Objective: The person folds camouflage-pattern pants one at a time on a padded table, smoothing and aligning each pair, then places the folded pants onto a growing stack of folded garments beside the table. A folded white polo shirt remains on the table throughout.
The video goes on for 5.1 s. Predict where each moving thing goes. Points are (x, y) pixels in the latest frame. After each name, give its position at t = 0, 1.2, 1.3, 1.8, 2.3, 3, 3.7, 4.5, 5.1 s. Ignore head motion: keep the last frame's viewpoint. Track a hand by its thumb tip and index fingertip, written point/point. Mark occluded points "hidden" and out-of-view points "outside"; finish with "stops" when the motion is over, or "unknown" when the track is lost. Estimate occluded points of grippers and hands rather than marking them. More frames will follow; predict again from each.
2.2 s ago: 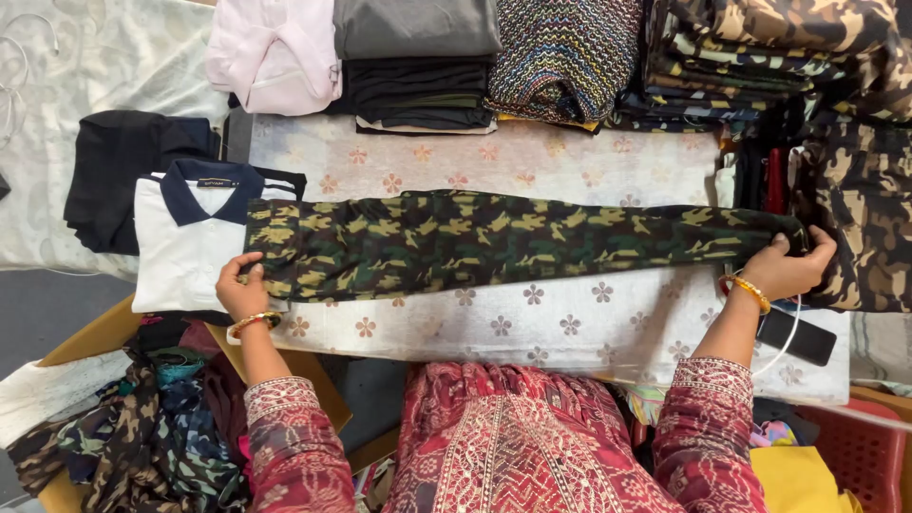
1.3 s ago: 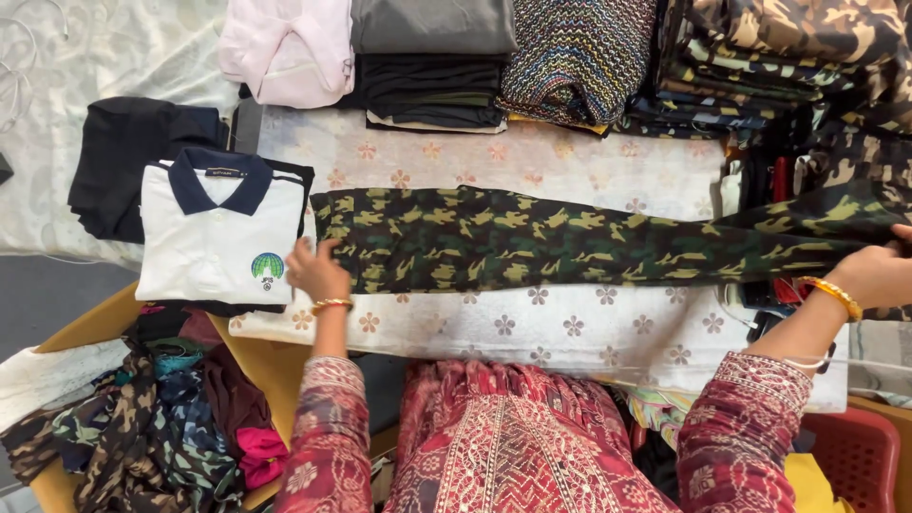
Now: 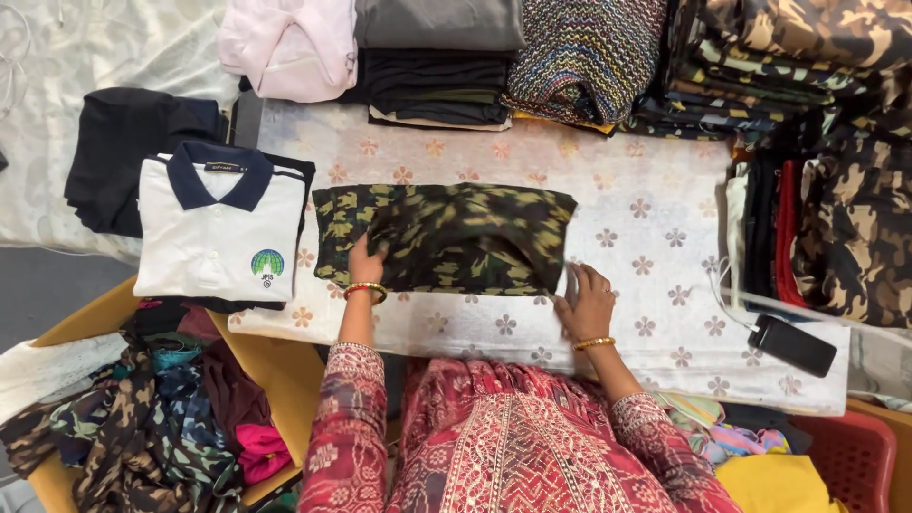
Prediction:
green camouflage pants: (445, 239) (453, 244) (453, 239) (453, 242) (456, 243) (457, 237) (454, 237) (505, 255) (502, 254)
left hand: (387, 245)/(380, 227) (373, 256)/(366, 238) (375, 259)/(368, 240) (371, 264)/(371, 245) (387, 256)/(379, 246) (365, 248)/(353, 234) (355, 265)/(339, 250) (417, 289)/(399, 278) (433, 310)/(441, 298)
right hand: (556, 299)/(573, 263) (567, 293)/(568, 265) (577, 273)/(572, 253) (577, 258)/(565, 247) (575, 275)/(565, 265) (570, 282)/(570, 270) (560, 290)/(559, 275) (618, 298)/(615, 283) (579, 235)/(567, 215)

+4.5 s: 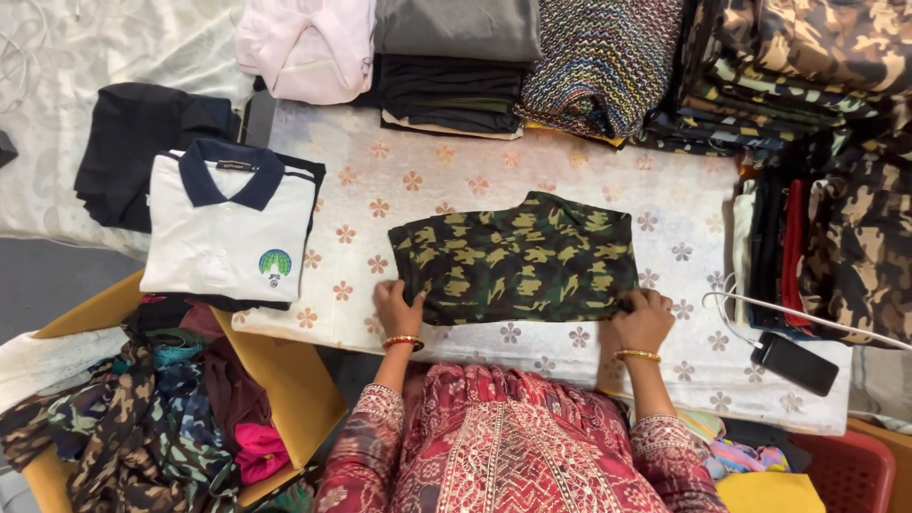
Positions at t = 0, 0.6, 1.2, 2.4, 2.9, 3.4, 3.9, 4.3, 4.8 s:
left hand: (424, 293)/(407, 282) (440, 314)/(449, 303) (424, 276)/(420, 271) (419, 272)/(406, 268) (430, 288)/(434, 279) (441, 297)/(429, 287) (431, 297)/(426, 281) (403, 291)/(401, 263) (405, 292)/(400, 260)
right hand: (625, 312)/(622, 296) (588, 246)/(576, 226) (628, 232)/(623, 210) (640, 269)/(649, 271) (525, 300)/(522, 276) (609, 295)/(608, 284) (580, 303)/(577, 289) (520, 323)/(521, 297) (490, 357)/(480, 322)

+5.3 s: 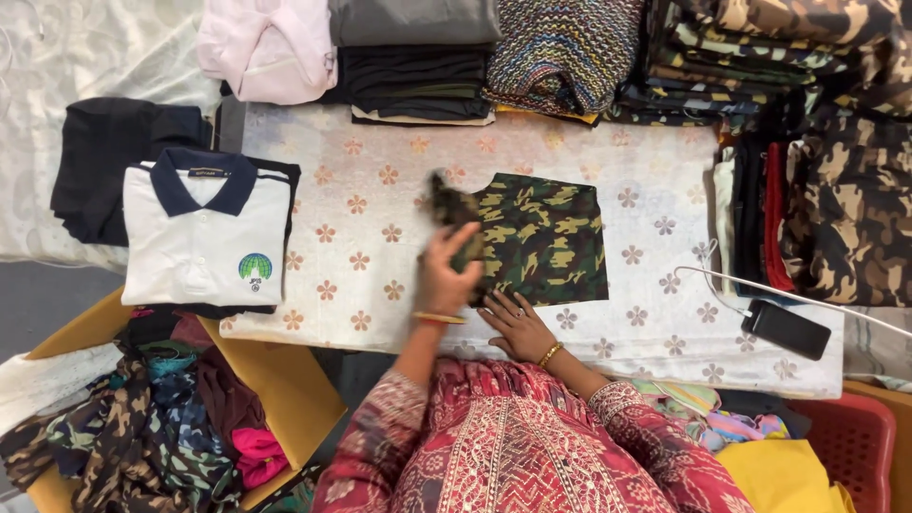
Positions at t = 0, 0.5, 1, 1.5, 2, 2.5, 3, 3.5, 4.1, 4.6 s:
green camouflage pants: (527, 239) (546, 227) (546, 233) (547, 234) (556, 255) (553, 252) (560, 250) (556, 248) (556, 247) (548, 250)
left hand: (476, 264)/(477, 225) (563, 290)/(566, 264) (511, 304)/(518, 281) (513, 286)/(502, 269) (526, 311)/(499, 267) (535, 236)/(534, 208) (551, 231)/(554, 197) (536, 240)/(535, 216) (535, 249)/(531, 227) (513, 250)/(513, 226)
right hand: (488, 341)/(479, 307) (574, 309)/(570, 303) (587, 257)/(608, 257) (593, 262)/(615, 256) (608, 261)/(622, 251) (603, 266)/(612, 253) (614, 264)/(625, 251) (612, 262)/(626, 251) (619, 266)/(629, 253) (612, 260)/(627, 246)

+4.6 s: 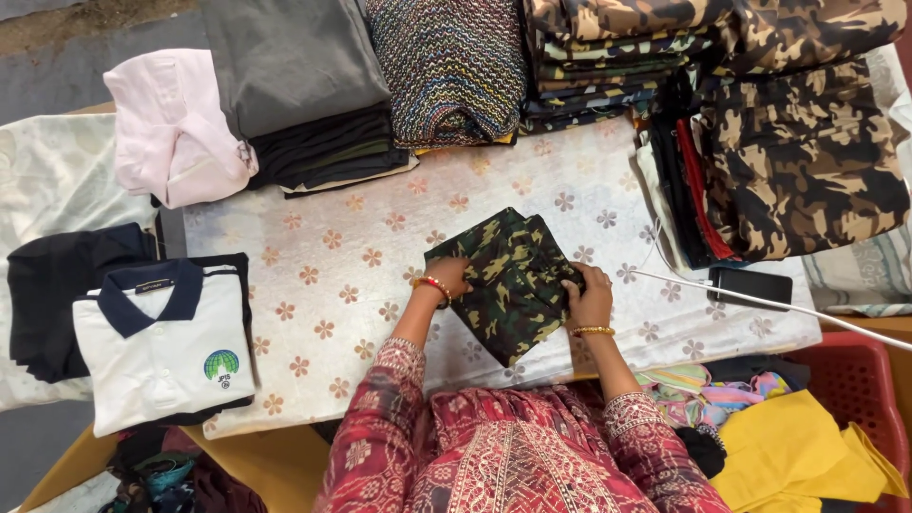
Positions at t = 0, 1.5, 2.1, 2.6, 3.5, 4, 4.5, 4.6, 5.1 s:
green camouflage pants: (503, 282) (502, 290) (680, 394) outside (844, 173) (757, 189) (748, 218) stops
left hand: (471, 290)/(467, 266) (487, 319)/(466, 284) (599, 386)/(625, 335) (828, 288)/(870, 205) (546, 373)/(555, 352) (415, 386)/(412, 368) (266, 511)/outside outside outside
right hand: (564, 279)/(574, 262) (544, 281)/(551, 269) (684, 384)/(692, 371) outside (748, 171)/(817, 117) (736, 167)/(800, 118) (787, 323)/(780, 319) (735, 337)/(734, 336) (579, 351)/(577, 347)

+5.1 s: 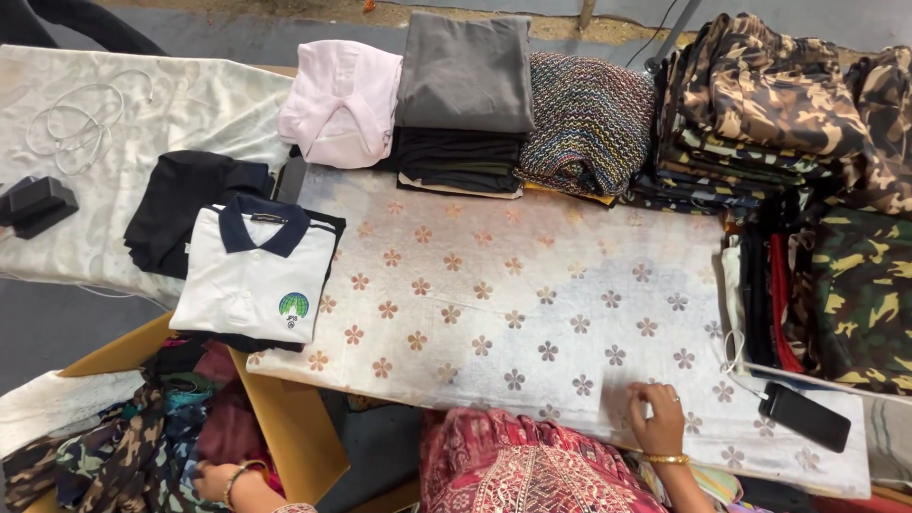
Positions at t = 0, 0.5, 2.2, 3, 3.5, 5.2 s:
bright pink garment: (257, 476) (257, 463) hidden (256, 412) (264, 488) hidden
maroon garment: (231, 420) (262, 403) (235, 368) stops
left hand: (194, 466)/(201, 470) (261, 451)/(222, 473) unknown
right hand: (632, 394)/(631, 389) (623, 394)/(621, 387) (589, 386)/(588, 380) (577, 377)/(581, 373) (572, 375)/(574, 366) (517, 361)/(520, 355)

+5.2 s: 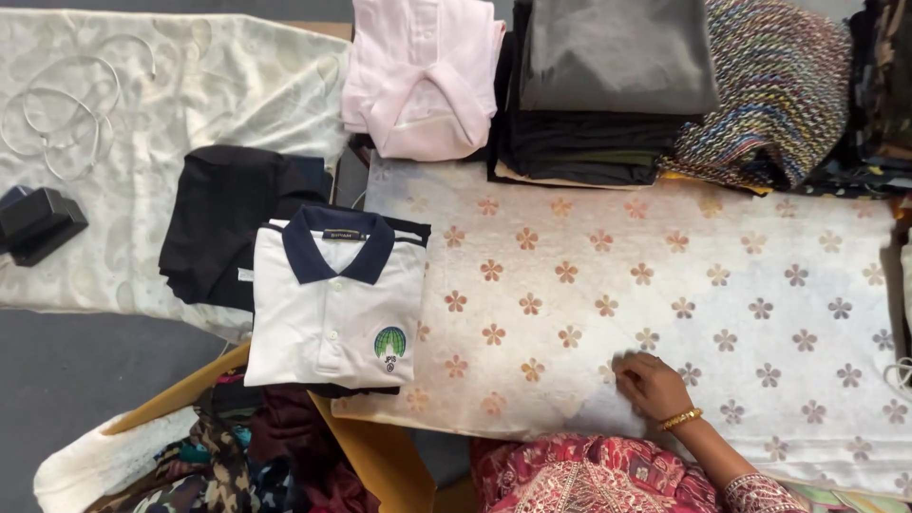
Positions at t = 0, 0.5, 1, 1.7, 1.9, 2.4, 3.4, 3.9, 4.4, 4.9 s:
brown camouflage pants: (214, 463) (214, 463) (317, 456) (491, 443) (466, 404) (591, 404) (650, 299) (653, 307) (658, 322) (682, 322)
right hand: (620, 376)/(619, 368) (614, 380)/(614, 373) (633, 374)/(630, 367) (641, 355)/(635, 327) (632, 390)/(619, 366) (634, 427)/(620, 376) (715, 307)/(742, 289) (656, 371)/(650, 364) (659, 419)/(651, 410) (801, 365)/(811, 351)

